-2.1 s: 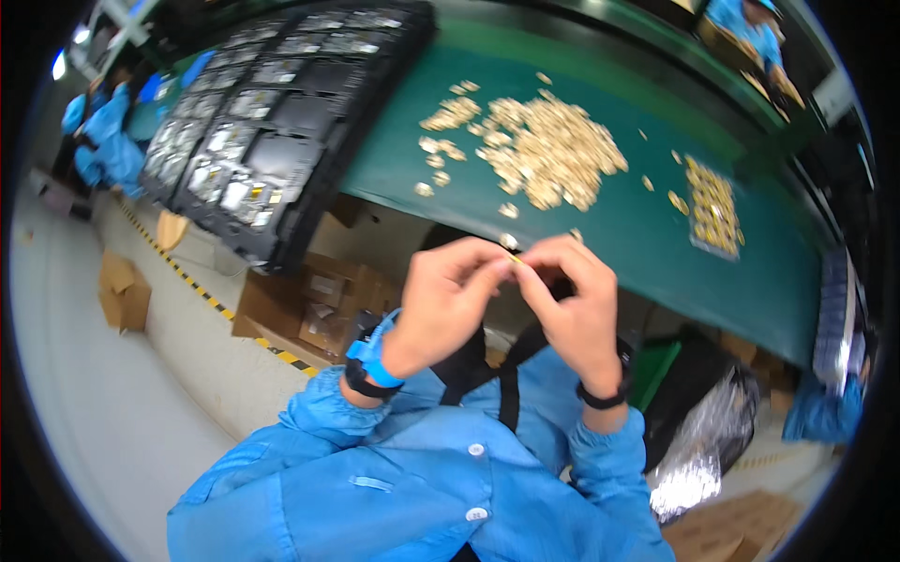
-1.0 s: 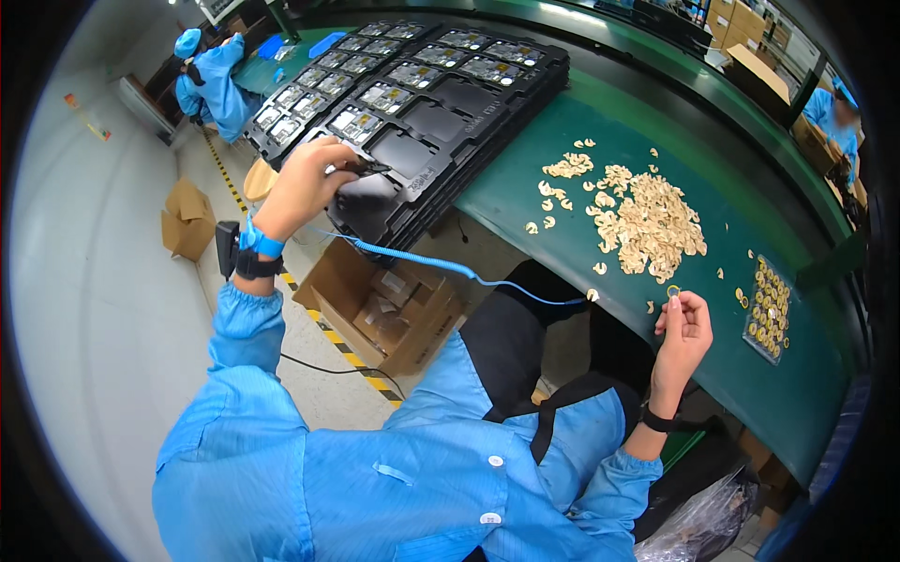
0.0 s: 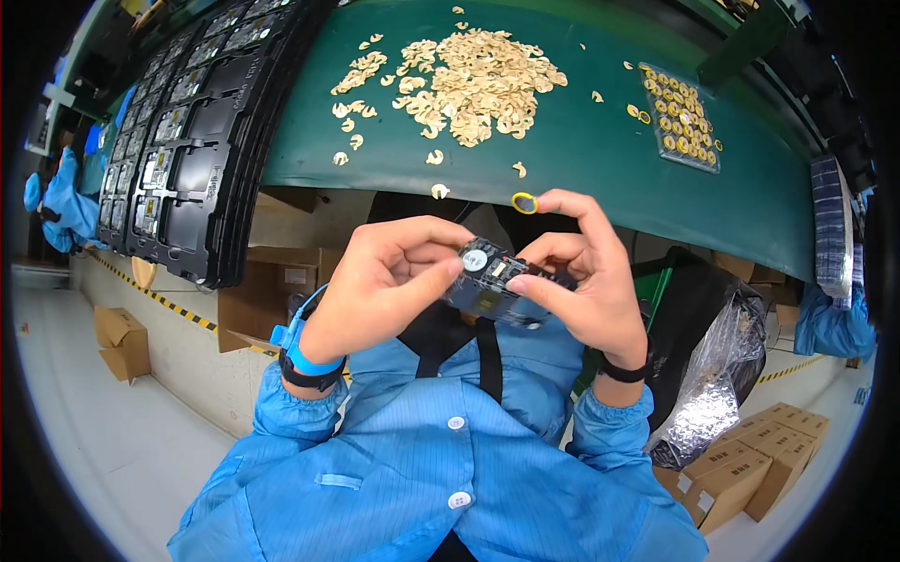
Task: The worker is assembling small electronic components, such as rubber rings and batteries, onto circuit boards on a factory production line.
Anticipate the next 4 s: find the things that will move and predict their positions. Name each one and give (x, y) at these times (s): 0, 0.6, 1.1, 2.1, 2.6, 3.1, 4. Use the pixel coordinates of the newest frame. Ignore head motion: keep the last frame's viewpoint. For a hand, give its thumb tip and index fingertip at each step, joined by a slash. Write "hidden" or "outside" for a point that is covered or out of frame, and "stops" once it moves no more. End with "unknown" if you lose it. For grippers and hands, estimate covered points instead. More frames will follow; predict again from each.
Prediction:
black circuit board: (495, 284) (527, 280) (519, 229) (515, 221) (521, 215) (519, 215) (502, 214)
yellow rubber ring: (525, 204) (543, 187) (479, 270) (473, 267) (471, 262) (469, 263) (455, 257)
left hand: (451, 259)/(469, 224) (463, 293)/(483, 251) (455, 266)/(467, 226) (458, 274)/(467, 229) (458, 269)/(463, 228) (455, 271)/(461, 230) (444, 257)/(451, 220)
right hand: (517, 284)/(533, 204) (547, 238)/(563, 196) (493, 272)/(494, 276) (485, 268)/(488, 272) (486, 269)/(491, 270) (483, 269)/(484, 266) (484, 276)/(467, 255)

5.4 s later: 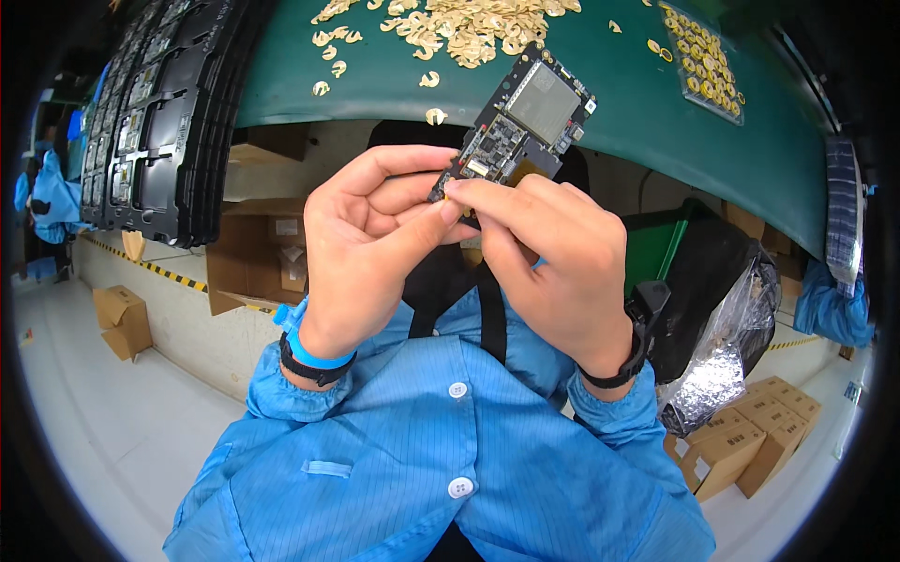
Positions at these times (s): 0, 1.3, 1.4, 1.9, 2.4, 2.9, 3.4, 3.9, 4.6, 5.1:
black circuit board: (517, 133) outside outside stops
black circuit board: hidden outside outside outside (504, 151) (553, 211) (544, 177) (516, 112) (556, 105) (556, 120)
yellow rubber ring: hidden hidden hidden hidden hidden hidden hidden (708, 69) (525, 147) (528, 176)
left hand: (446, 206)/(443, 151) (367, 49)/(367, 30) (367, 45)/(370, 28) (376, 11)/outside (497, 131)/(492, 96) (523, 175)/(523, 157) (493, 180)/(508, 141) (472, 149)/(486, 135) (507, 162)/(516, 143) (511, 176)/(519, 168)
right hand: (491, 224)/(469, 193) outside outside outside (549, 126)/(543, 90) (555, 177)/(535, 145) (707, 86)/(716, 81) (711, 76)/(714, 69) (555, 177)/(563, 156) (556, 195)/(558, 183)

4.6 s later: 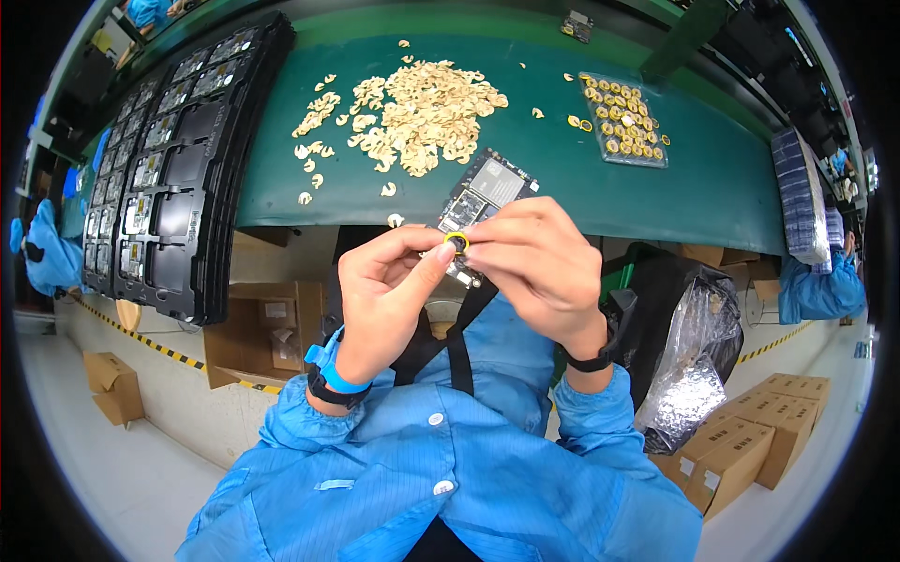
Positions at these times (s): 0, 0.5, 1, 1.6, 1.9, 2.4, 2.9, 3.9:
black circuit board: (481, 204) (482, 215) (483, 217) (477, 226) (471, 230) (455, 234) (431, 214) (439, 219)
yellow rubber ring: (456, 243) (462, 263) (459, 263) (451, 262) (443, 257) (425, 241) (407, 221) (419, 239)
left hand: (445, 255)/(452, 240) (449, 265)/(456, 257) (454, 273)/(467, 257) (443, 268)/(454, 261) (431, 260)/(443, 254) (411, 244)/(420, 236) (394, 226)/(403, 220) (407, 244)/(412, 237)
right hand: (479, 261)/(480, 248) (484, 274)/(483, 265) (471, 275)/(480, 268) (459, 279)/(471, 271) (459, 278)/(467, 268) (545, 137)/(542, 141) (492, 136)/(492, 123) (450, 251)/(452, 248)

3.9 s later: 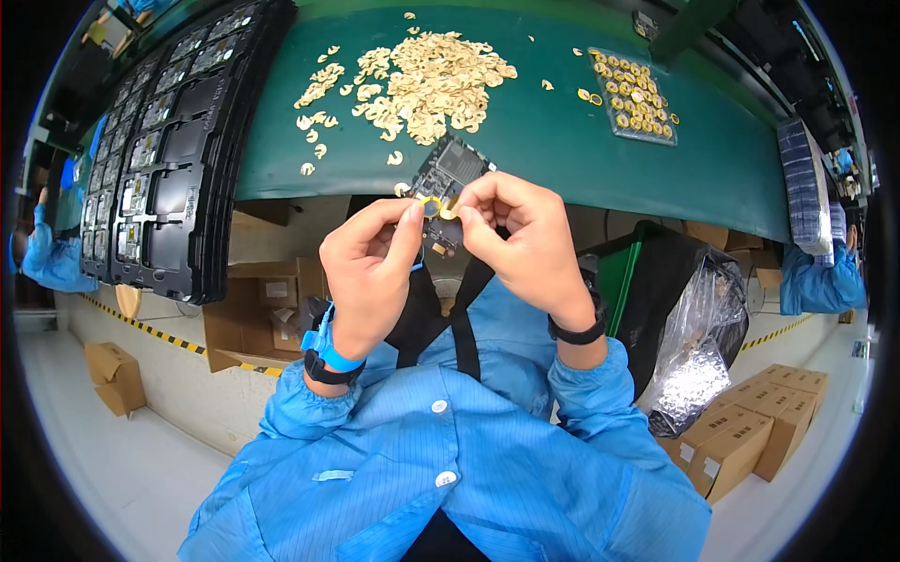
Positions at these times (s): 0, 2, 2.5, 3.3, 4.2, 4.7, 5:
black circuit board: (449, 187) (460, 180) (468, 164) (478, 162) (469, 157) (467, 155) (458, 155)
yellow rubber ring: (429, 207) (440, 212) (450, 223) (443, 222) (434, 213) (432, 211) (422, 212)
left hand: (417, 212)/(421, 204) (433, 224)/(442, 220) (422, 222)/(426, 181) (427, 228)/(431, 187) (420, 223)/(422, 180) (417, 221)/(420, 180) (407, 216)/(409, 178)
right hand: (461, 219)/(463, 216) (464, 223)/(467, 214) (464, 224)/(469, 223) (455, 224)/(460, 217) (444, 222)/(451, 212) (443, 222)/(447, 210) (450, 236)/(439, 208)

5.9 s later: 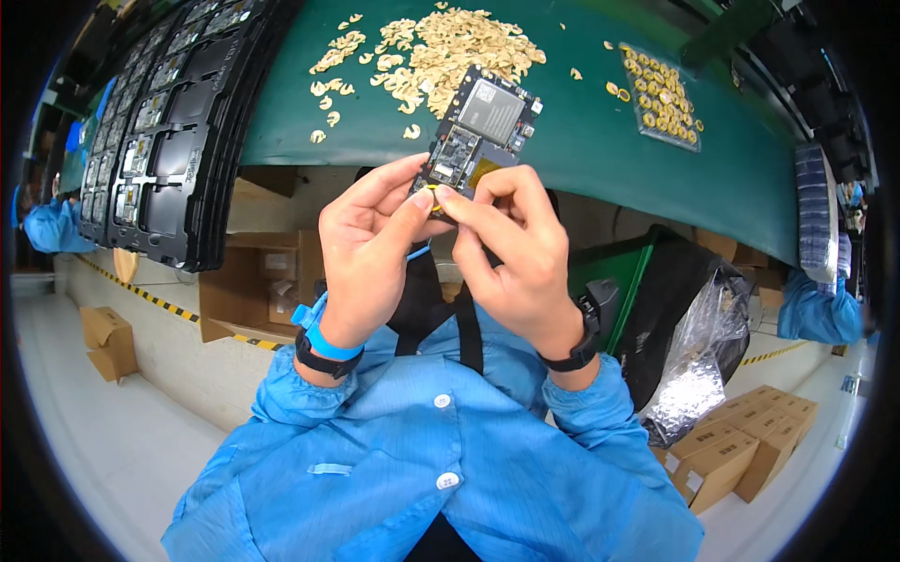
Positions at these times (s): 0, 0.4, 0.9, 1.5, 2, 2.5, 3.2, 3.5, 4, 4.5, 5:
black circuit board: (478, 139) (466, 129) (465, 62) (671, 17) stops
yellow rubber ring: (433, 197) (473, 124) (517, 51) outside stops
yellow rubber ring: (612, 89) (612, 89) (612, 89) (612, 89) (612, 89) (613, 91) (517, 203) (514, 215) (499, 217) (497, 208) (483, 209)
left hand: (423, 195)/(428, 155) (449, 186)/(450, 147) (405, 174)/(399, 125) (356, 196)/(367, 177) (441, 171)/(450, 146) (433, 156)/(444, 138) (494, 191)/(509, 201) (494, 204)/(505, 207) (481, 207)/(495, 198) (485, 216)/(500, 196) (472, 218)/(478, 197)
right hand: (467, 228)/(452, 194) (497, 207)/(490, 175) (501, 73)/(512, 95) (598, 46)/(597, 45) (646, 134)/(650, 128) (613, 97)/(617, 89) (532, 211)/(531, 200) (524, 224)/(523, 207) (506, 225)/(505, 221) (491, 227)/(500, 221) (490, 232)/(498, 221)

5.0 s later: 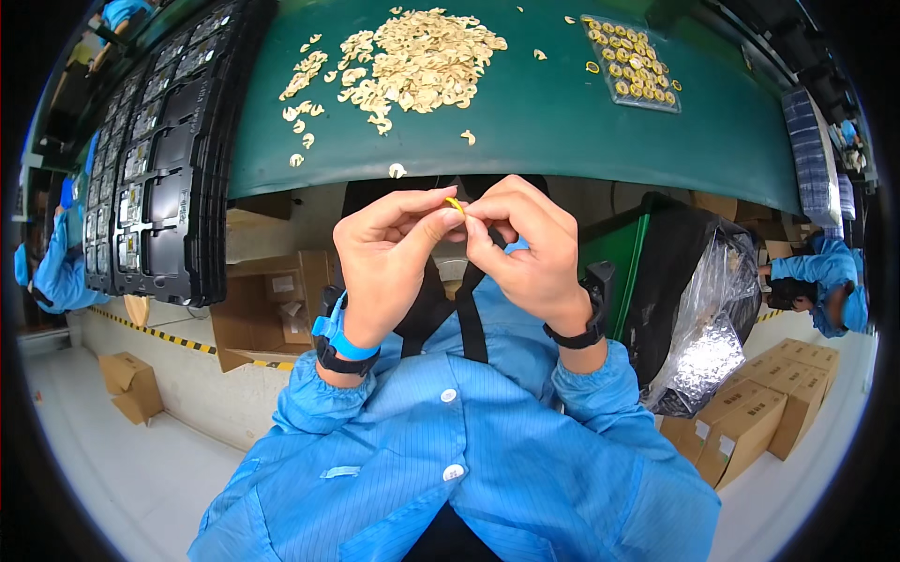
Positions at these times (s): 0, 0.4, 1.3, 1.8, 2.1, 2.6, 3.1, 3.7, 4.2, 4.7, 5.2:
black circuit board: (200, 55) (200, 55) (200, 55) (200, 55) (200, 55) (200, 55) (222, 46) (288, 152) (476, 260) (461, 213) (469, 196)
yellow rubber ring: (454, 204) (467, 209) (411, 166) (426, 186) (435, 179) (541, 98) (545, 97) (527, 78) (511, 162) (478, 216) (432, 245)
left hand: (450, 214)/(454, 192) (456, 212)/(474, 198) (394, 167)/(417, 172) (413, 188)/(428, 190) (426, 191)/(435, 184) (178, 99)/(184, 88) (204, 63)/(210, 38) (270, 151)/(243, 120) (436, 246)/(449, 219) (426, 252)/(432, 220) (425, 258)/(430, 215)
right hand: (470, 224)/(475, 213) (474, 228)/(480, 222) (433, 175)/(429, 160) (456, 190)/(453, 172) (446, 187)/(446, 182) (549, 101)/(545, 102) (544, 104)/(549, 99) (500, 144)/(530, 87) (508, 240)/(524, 156) (488, 230)/(495, 214) (446, 246)/(446, 247)

